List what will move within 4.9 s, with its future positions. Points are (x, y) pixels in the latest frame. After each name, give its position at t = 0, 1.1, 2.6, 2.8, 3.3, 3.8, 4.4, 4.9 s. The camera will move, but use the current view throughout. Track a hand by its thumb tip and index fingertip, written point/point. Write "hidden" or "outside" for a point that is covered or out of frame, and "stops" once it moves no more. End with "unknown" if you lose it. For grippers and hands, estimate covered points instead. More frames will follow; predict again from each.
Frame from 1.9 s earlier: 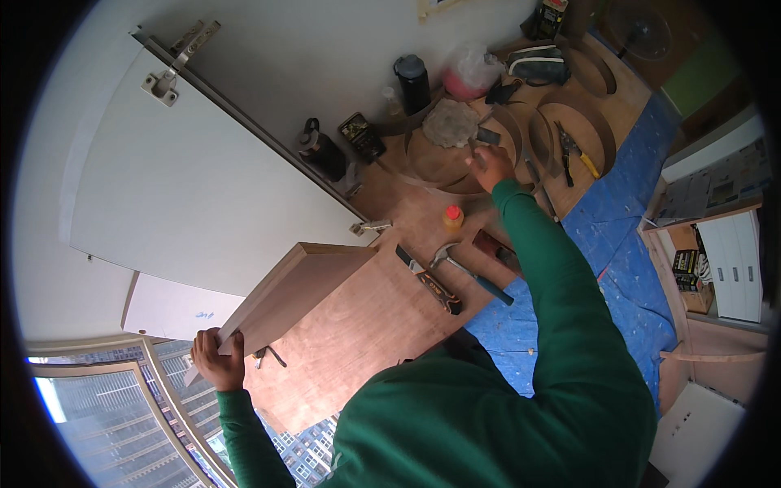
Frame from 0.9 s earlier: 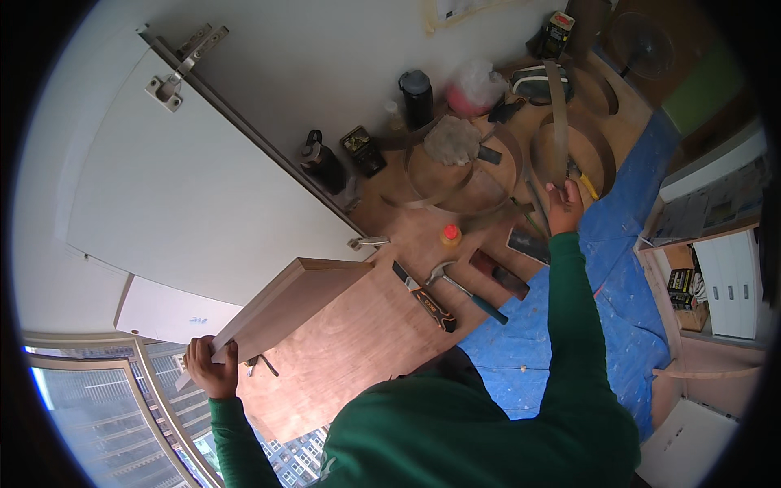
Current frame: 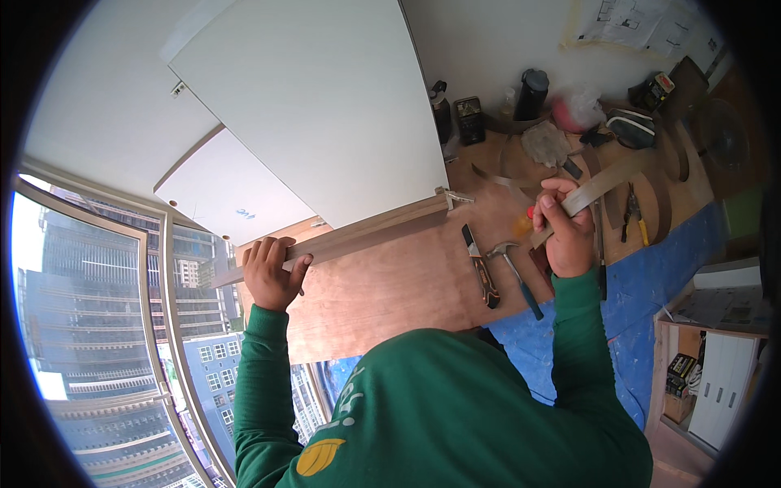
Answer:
plywood cabinet door panel, brown and white faces: (342, 242) (352, 243) (338, 241) (334, 243) (318, 226) (235, 213) (292, 279) (343, 299)
long coiled wood-grain edge banding strip: (632, 168) (649, 174) (634, 177) stops
left hand: (314, 254)/(290, 245) (309, 260)/(286, 248) (322, 244)/(301, 231) (368, 231)/(343, 218) (333, 213)/(291, 215) (126, 307)/(128, 273) (158, 392)/(151, 337) (184, 367)/(207, 326)
right hand: (549, 192)/(543, 199) (590, 214)/(599, 210) (588, 236)/(602, 222) (581, 230)/(594, 218) (514, 291)/(516, 281) (408, 259)/(412, 236) (412, 260)/(418, 253) (453, 266)/(451, 253)

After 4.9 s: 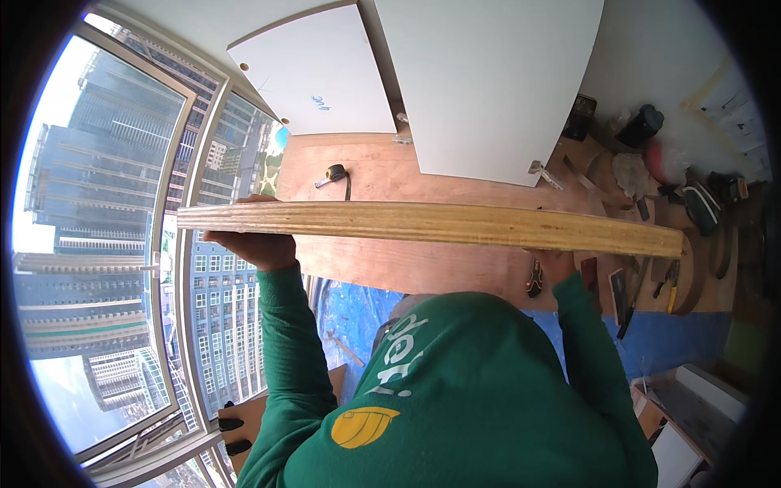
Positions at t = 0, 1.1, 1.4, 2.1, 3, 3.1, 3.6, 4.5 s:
plywood cabinet door panel, brown and white faces: (421, 226) (415, 248) (420, 249) (417, 256) (419, 224) (417, 223) (383, 220) (312, 203)
short wood-grain edge banding strip: (592, 189) (592, 189) (592, 189) (596, 190) (642, 159) (658, 154) (634, 113) (296, 167)
left hand: (199, 242)/(246, 202) (261, 239)/(305, 215) (267, 235)/(302, 217) (228, 251)/(264, 212) (242, 218)/(289, 185) (243, 216)/(290, 183) (271, 200)/(292, 173) (290, 188)/(295, 157)
right hand: (525, 240)/(526, 228) (522, 248)/(516, 239) (513, 253)/(512, 240) (578, 193)/(580, 186) (633, 147)/(636, 128) (647, 141)/(648, 120) (571, 81)/(552, 27) (307, 177)/(297, 153)

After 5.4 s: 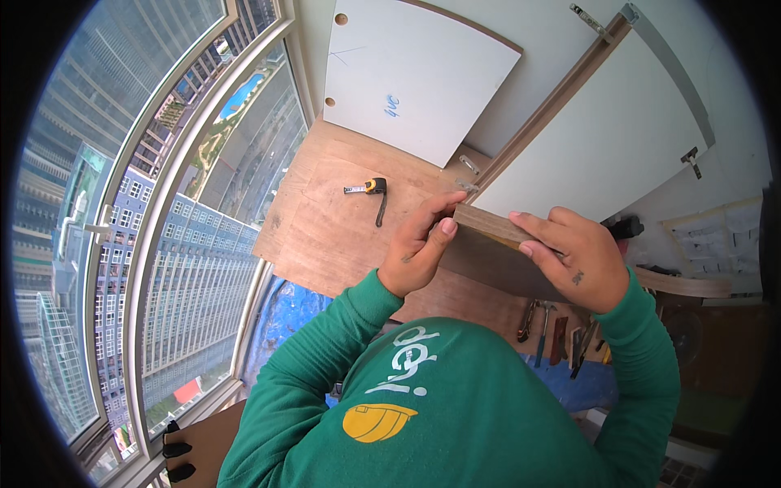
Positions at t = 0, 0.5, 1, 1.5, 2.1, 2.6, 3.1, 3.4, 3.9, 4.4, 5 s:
short wood-grain edge banding strip: (574, 256) (573, 258) (571, 260) (570, 263) (568, 259) (565, 258) (563, 257) (563, 257) (558, 256) (564, 256) (566, 254)
left hand: (451, 224)/(460, 195) (451, 223)/(460, 193) (452, 227)/(460, 194) (461, 230)/(465, 200) (461, 226)/(467, 203) (460, 225)/(466, 203) (458, 227)/(466, 203) (458, 228)/(467, 202) (478, 240)/(487, 215) (477, 238)/(484, 211) (473, 234)/(478, 209)
right hand: (532, 249)/(519, 215) (528, 249)/(516, 218) (524, 251)/(513, 218) (522, 252)/(513, 220) (519, 251)/(513, 220) (520, 250)/(514, 220) (518, 250)/(514, 222) (519, 252)/(513, 222) (524, 259)/(521, 228) (550, 271)/(555, 246) (545, 267)/(548, 242)

